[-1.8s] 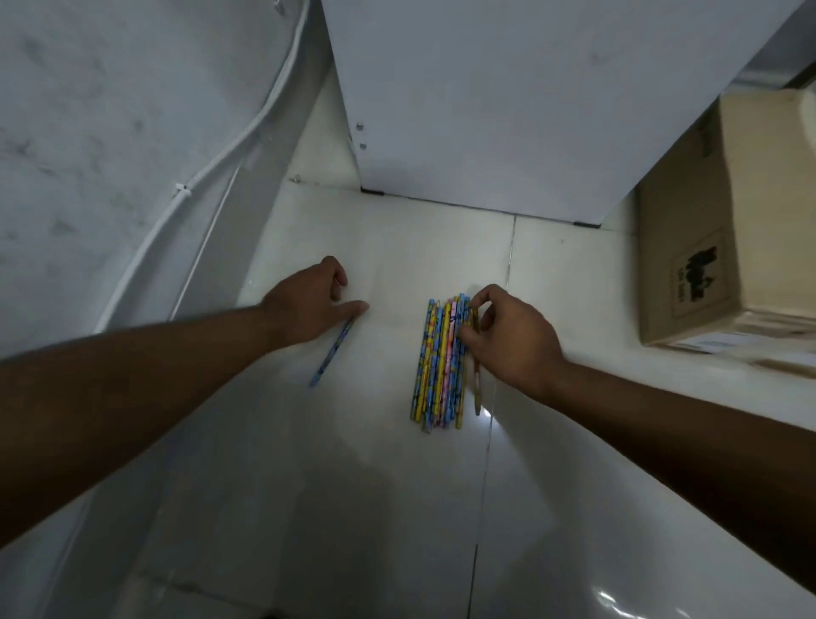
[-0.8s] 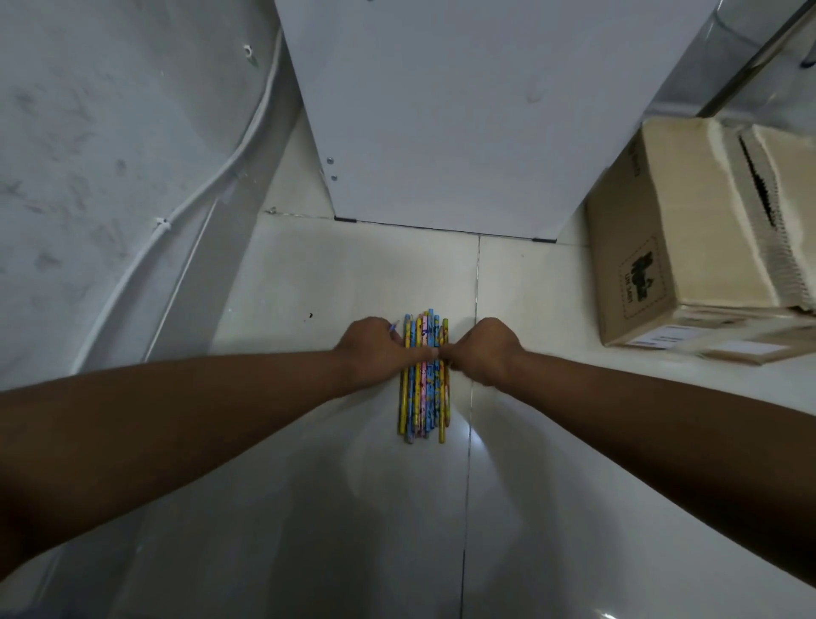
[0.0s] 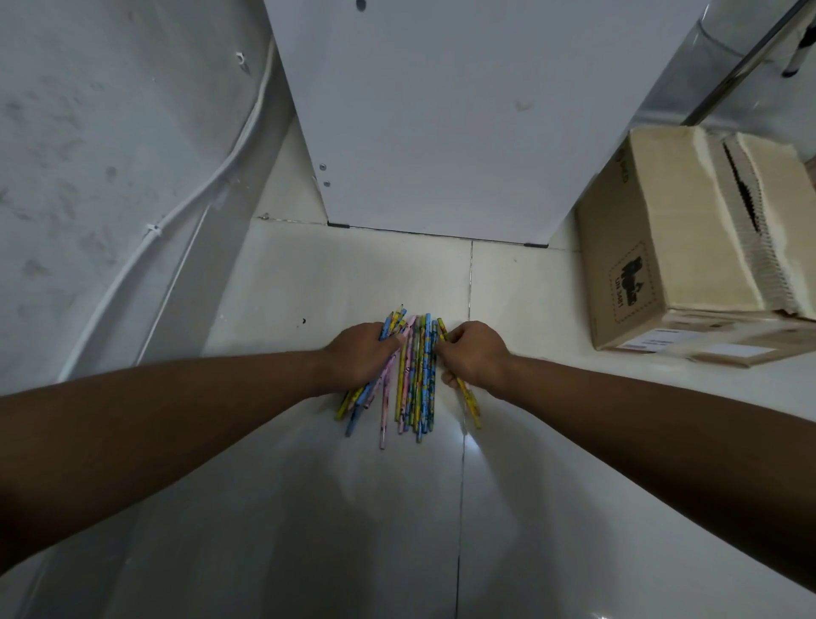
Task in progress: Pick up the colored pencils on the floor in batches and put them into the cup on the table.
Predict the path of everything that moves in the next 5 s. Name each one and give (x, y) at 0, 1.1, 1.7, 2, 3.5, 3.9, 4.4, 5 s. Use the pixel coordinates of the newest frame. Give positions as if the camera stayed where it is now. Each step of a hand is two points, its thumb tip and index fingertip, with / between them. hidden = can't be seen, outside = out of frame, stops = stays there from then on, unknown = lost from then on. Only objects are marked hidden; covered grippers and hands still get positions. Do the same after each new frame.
bunch of colored pencils: (405, 370) (379, 354) (402, 329) (406, 318) (424, 322) (431, 327) (454, 311) hidden
left hand: (401, 329)/(394, 355) (398, 308)/(396, 326) (393, 286)/(418, 308) (398, 272)/(415, 285) (414, 227)/(429, 245) (401, 260)/(429, 264) (415, 212)/(429, 224) unknown
right hand: (435, 346)/(441, 362) (419, 367)/(440, 370) (434, 302)/(404, 319) (430, 282)/(399, 297) (396, 323)/(399, 324) (391, 305)/(402, 326) (393, 251)/(410, 292) unknown

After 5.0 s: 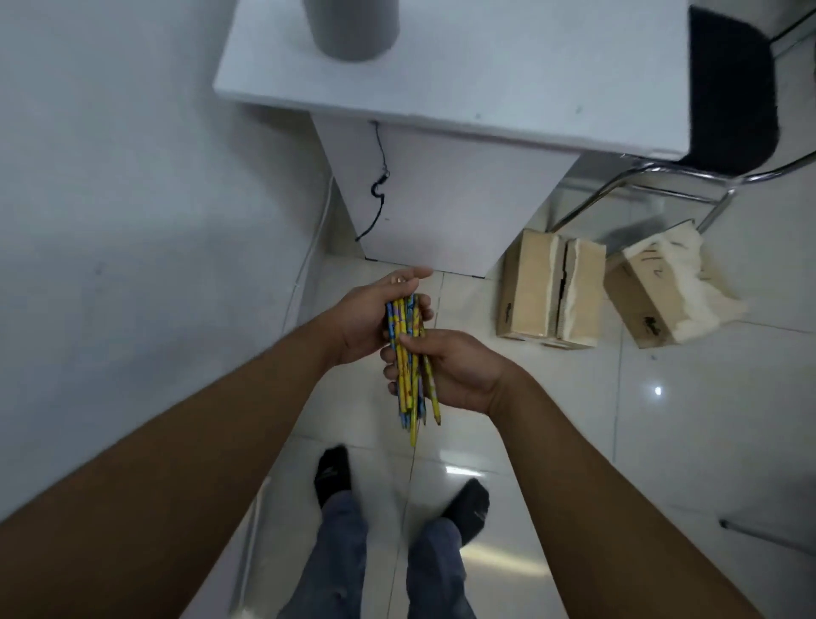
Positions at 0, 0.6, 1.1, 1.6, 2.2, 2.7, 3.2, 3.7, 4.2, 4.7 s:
bunch of colored pencils: (411, 361) (463, 242) (375, 43) outside outside outside hidden hidden hidden hidden
left hand: (415, 286)/(431, 279) (363, 161)/(419, 204) (302, 29)/(340, 88) outside outside outside outside (257, 39)/(292, 95) (326, 209)/(345, 230) (369, 315)/(376, 322)
right hand: (397, 340)/(382, 341) (436, 216)/(405, 212) (356, 13)/(348, 13) outside outside outside outside (400, 29)/(403, 14) (466, 221)/(472, 201) (462, 331)/(469, 314)

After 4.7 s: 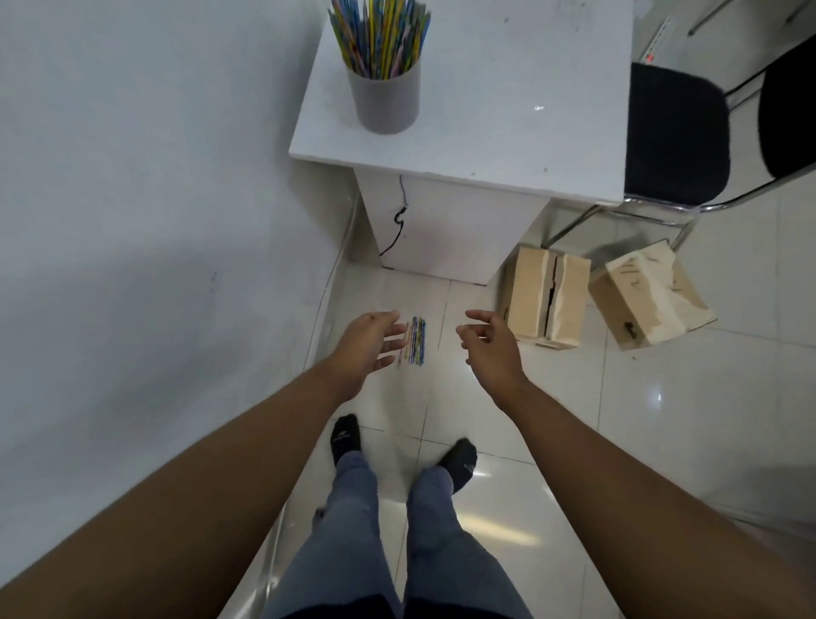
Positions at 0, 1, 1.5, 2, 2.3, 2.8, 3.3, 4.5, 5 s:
left hand: (395, 313)/(399, 319) (395, 340)/(393, 340) (404, 325)/(398, 329) (412, 333)/(399, 334) (412, 338)/(404, 335) (416, 334)/(408, 333) (415, 337)/(407, 334) (394, 321)/(398, 322) (420, 324)/(412, 330)
right hand: (461, 326)/(466, 314) (433, 343)/(437, 339) (422, 334)/(431, 333) (418, 334)/(432, 336) (416, 336)/(425, 337) (422, 329)/(425, 335) (425, 324)/(432, 334) (414, 330)/(428, 330) (421, 311)/(421, 322)

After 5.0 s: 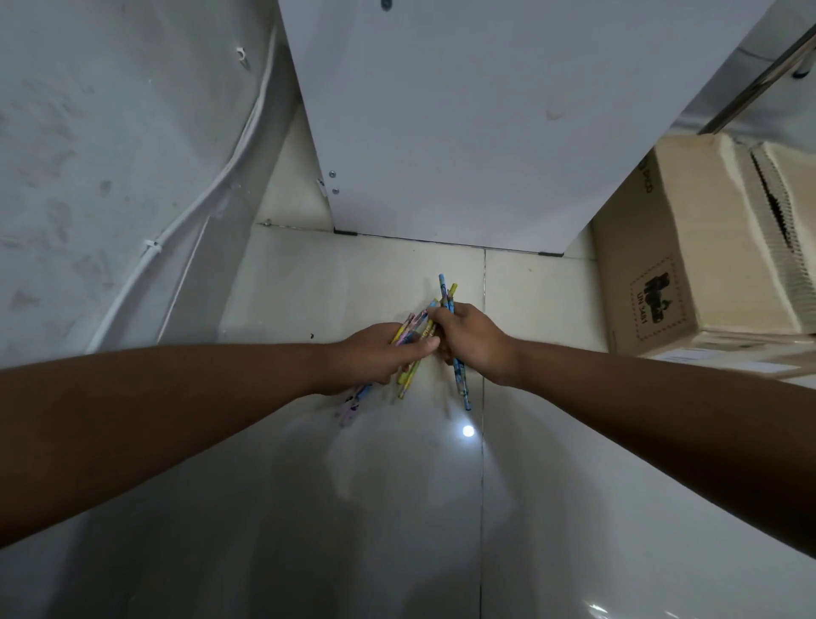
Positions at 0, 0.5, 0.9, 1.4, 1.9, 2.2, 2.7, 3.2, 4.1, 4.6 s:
bunch of colored pencils: (418, 347) (416, 346) (420, 339) (432, 319) (453, 294) (447, 285) (446, 260) (477, 203) hidden hidden
left hand: (439, 337)/(417, 356) (436, 329)/(429, 341) (441, 329)/(434, 331) (442, 344)/(423, 362) (404, 300)/(420, 358) (399, 285)/(435, 314) (389, 243)/(428, 272) (405, 201)/(431, 252) unknown
right hand: (433, 309)/(435, 337) (429, 299)/(410, 307) (421, 292)/(410, 294) (433, 289)/(432, 287) (469, 259)/(466, 254) (451, 258)/(439, 259) (429, 253)/(422, 244) (451, 203)/(446, 187) unknown

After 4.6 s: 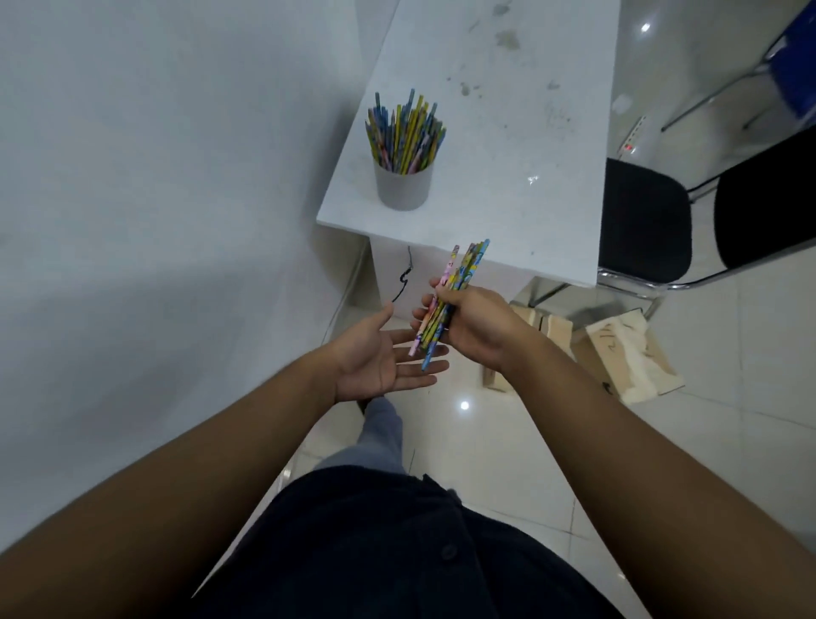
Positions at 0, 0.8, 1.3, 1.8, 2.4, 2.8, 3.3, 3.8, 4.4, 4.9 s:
bunch of colored pencils: (449, 300) (426, 130) (404, 96) (394, 119) hidden hidden hidden hidden hidden hidden
left hand: (392, 300)/(432, 340) (361, 162)/(391, 198) (364, 151)/(391, 184) (354, 135)/(366, 161) (380, 73)/(395, 85) (387, 90)/(399, 104) (397, 97)/(410, 109) (416, 87)/(405, 111) (389, 110)/(399, 105) (368, 104)/(370, 116)
right hand: (439, 292)/(427, 288) (419, 132)/(412, 128) (396, 105)/(390, 104) (398, 110)/(402, 75) (401, 146)/(422, 101) (388, 135)/(425, 106) (386, 144)/(407, 112) (383, 162)/(421, 103) (400, 159)/(435, 106) (414, 161)/(458, 108)

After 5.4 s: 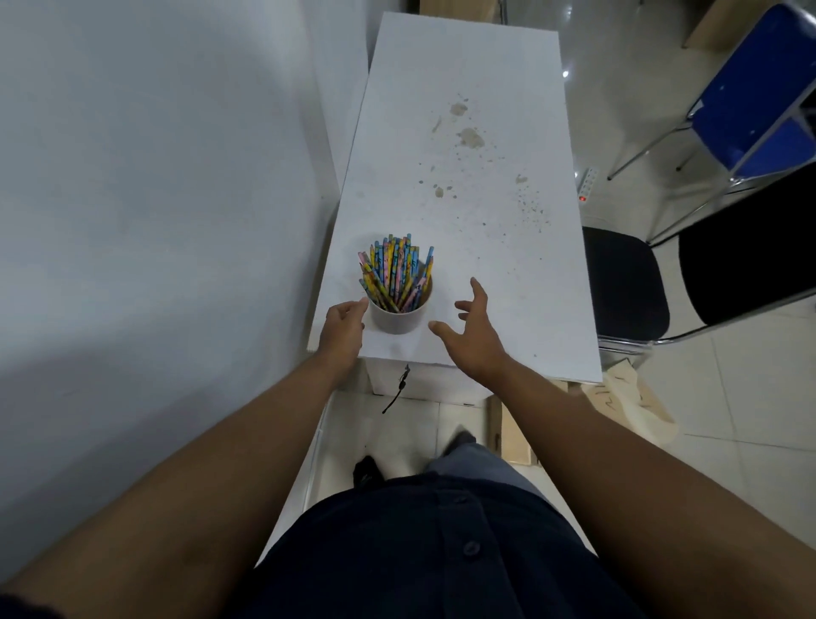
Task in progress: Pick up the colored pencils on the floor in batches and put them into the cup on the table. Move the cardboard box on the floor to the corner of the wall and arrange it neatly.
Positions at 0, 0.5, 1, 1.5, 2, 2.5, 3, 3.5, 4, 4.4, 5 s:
cardboard box with torn center seam: (520, 431) (520, 431) (520, 431) (520, 431) (520, 431) (520, 431) (520, 431) (520, 431) (520, 431) (532, 422) (576, 441)
left hand: (364, 300)/(360, 306) (417, 358)/(409, 360) (526, 455)/(518, 445) (542, 507)/(534, 495) (588, 538)/(585, 530) (656, 510)/(651, 500) (616, 471)/(614, 465) (545, 440)/(541, 433) (530, 437)/(493, 423) (535, 433)/(505, 425) (582, 456)/(546, 448)
right hand: (431, 323)/(472, 282) (502, 377)/(527, 336) (615, 453)/(626, 406) (662, 532)/(678, 481) (735, 569)/(748, 518) (788, 533)/(787, 481) (698, 480)/(705, 447) (596, 452)/(608, 433) (555, 436)/(580, 423) (548, 434)/(565, 418) (601, 455)/(618, 433)

